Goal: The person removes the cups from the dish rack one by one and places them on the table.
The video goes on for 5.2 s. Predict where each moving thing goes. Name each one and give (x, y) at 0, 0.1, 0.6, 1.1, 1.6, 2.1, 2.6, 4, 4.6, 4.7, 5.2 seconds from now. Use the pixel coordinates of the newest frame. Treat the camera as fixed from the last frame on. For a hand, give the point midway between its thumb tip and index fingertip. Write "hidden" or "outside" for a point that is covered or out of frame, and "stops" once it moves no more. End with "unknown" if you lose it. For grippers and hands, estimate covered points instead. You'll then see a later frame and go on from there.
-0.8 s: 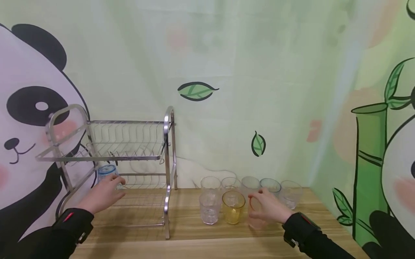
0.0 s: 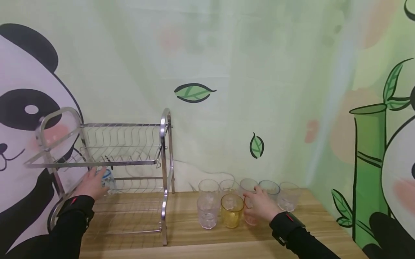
clear blue cup: (106, 180) (106, 180) (106, 180) (107, 179) (104, 183) (111, 189) (126, 195) (181, 212) (191, 223) (192, 223) (198, 224)
left hand: (112, 174) (114, 173) (117, 174) (116, 175) (113, 180) (113, 181) (126, 187) (172, 201) (185, 215) (186, 217) (189, 217)
right hand: (238, 198) (239, 198) (240, 197) (239, 199) (241, 191) (246, 178) (240, 178) (203, 195) (196, 201) (196, 202) (199, 201)

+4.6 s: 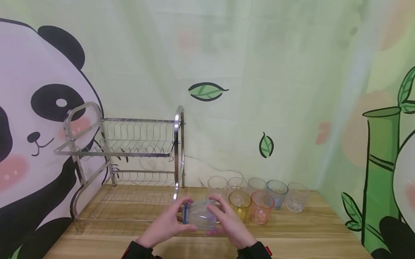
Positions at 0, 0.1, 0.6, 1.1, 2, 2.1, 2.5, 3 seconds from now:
clear blue cup: (201, 215) (201, 215) (207, 216) (241, 223) (283, 211) (283, 210) (283, 211) hidden
left hand: (195, 207) (196, 209) (199, 210) (202, 216) (199, 227) stops
right hand: (206, 194) (205, 195) (209, 195) (235, 202) (267, 195) stops

